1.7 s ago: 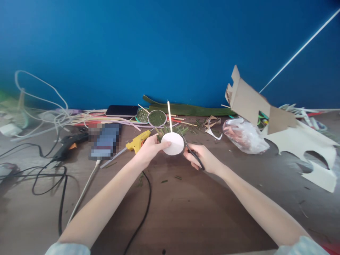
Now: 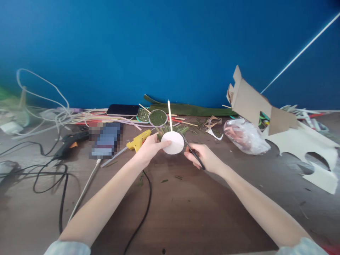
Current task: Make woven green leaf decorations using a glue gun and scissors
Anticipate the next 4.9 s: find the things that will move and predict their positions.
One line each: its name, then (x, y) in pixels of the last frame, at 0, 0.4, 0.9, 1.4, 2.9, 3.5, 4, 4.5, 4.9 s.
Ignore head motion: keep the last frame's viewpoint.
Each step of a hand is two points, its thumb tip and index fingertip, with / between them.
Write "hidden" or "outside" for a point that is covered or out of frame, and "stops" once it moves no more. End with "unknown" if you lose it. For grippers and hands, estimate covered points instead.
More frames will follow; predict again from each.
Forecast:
left hand: (173, 142)/(170, 139) (174, 142)/(170, 139) (171, 141)/(170, 137) (172, 143)/(170, 138) (169, 142)/(167, 138) (168, 141)/(166, 136) stops

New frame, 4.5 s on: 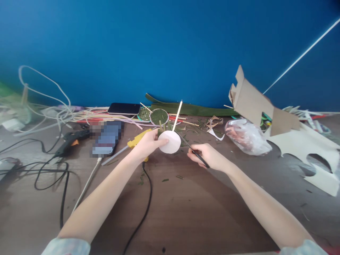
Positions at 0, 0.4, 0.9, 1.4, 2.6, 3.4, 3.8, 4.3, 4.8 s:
woven leaf disc with white backing and stick: (169, 142) (169, 142) (168, 141) (169, 142) (164, 137) (182, 140) (182, 141) (177, 142) (168, 140)
black-handled scissors: (194, 152) (195, 152) (194, 152) (195, 151) (194, 148) (192, 149) (198, 145) (205, 143) (209, 159)
left hand: (168, 141)/(165, 136) (168, 141)/(166, 137) (168, 140)/(167, 135) (168, 141)/(168, 136) (164, 138)/(163, 133) (175, 147)/(179, 140) (173, 143)/(171, 141) (170, 144)/(171, 136) (163, 139)/(166, 134)
right hand: (188, 154)/(194, 159) (189, 155)/(196, 160) (187, 156)/(196, 160) (187, 157)/(196, 160) (188, 152)/(193, 156) (185, 151)/(187, 148) (190, 148)/(191, 146) (196, 146)/(191, 142) (206, 169)/(209, 170)

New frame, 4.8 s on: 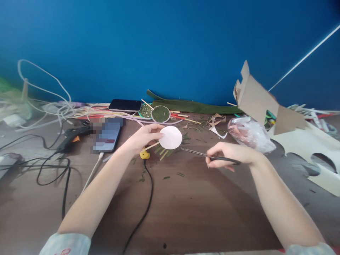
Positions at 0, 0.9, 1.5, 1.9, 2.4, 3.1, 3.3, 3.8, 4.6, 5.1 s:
woven leaf disc with white backing and stick: (171, 137) (176, 150) (178, 154) (178, 153) (179, 153) (181, 153) (181, 154) (180, 150) (181, 146) (183, 147)
black-handled scissors: (211, 157) (206, 167) (204, 169) (203, 169) (203, 169) (201, 169) (201, 169) (201, 167) stops
left hand: (165, 136)/(168, 131) (173, 147)/(176, 141) (175, 150)/(179, 144) (176, 150)/(179, 144) (176, 149)/(179, 143) (178, 150)/(181, 144) (177, 150)/(181, 143) (177, 147)/(179, 141) (177, 143)/(178, 137) (178, 144)/(180, 139)
right hand: (208, 167)/(212, 168) (205, 178)/(208, 177) (204, 179)/(208, 178) (205, 174)/(210, 176) (205, 174)/(209, 177) (199, 176)/(206, 176) (201, 174)/(207, 176) (201, 173)/(205, 175) (202, 168)/(206, 172) (198, 172)/(206, 171)

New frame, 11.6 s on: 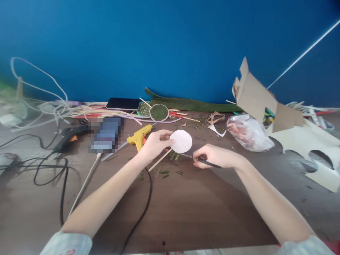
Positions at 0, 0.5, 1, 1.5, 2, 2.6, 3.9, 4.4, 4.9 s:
woven leaf disc with white backing and stick: (181, 142) (180, 142) (174, 137) (181, 143) (183, 144) (184, 149) (178, 153) stops
black-handled scissors: (198, 159) (198, 159) (202, 159) (202, 140) (201, 140) (199, 140) (195, 143) stops
left hand: (176, 142)/(175, 136) (175, 142)/(175, 136) (169, 138)/(167, 127) (166, 136)/(176, 137) (173, 139)/(176, 139) (187, 148)/(187, 145) (179, 138)/(179, 146) (178, 138)/(176, 140) (183, 140)/(178, 142)
right hand: (196, 164)/(202, 166) (199, 165)/(203, 167) (199, 166)/(204, 166) (192, 147)/(192, 141) (190, 146)/(195, 145) (188, 148)/(193, 147) (185, 151)/(189, 151) stops

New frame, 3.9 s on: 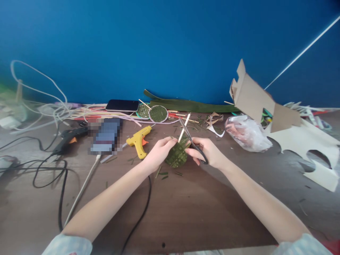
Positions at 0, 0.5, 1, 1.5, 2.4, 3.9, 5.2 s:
woven leaf disc with white backing and stick: (177, 154) (176, 153) (176, 153) (166, 143) (171, 147) stops
black-handled scissors: (193, 144) (193, 144) (194, 144) (195, 145) (190, 152) stops
left hand: (178, 139)/(178, 147) (177, 139)/(175, 142) (181, 141)/(177, 143) (169, 131)/(165, 134) (174, 136)/(168, 138) (174, 135)/(168, 139) (178, 142)/(170, 139)
right hand: (184, 152)/(188, 152) (185, 150)/(188, 151) (183, 151)/(187, 151) (187, 153)/(193, 153) (183, 157)/(192, 158) stops

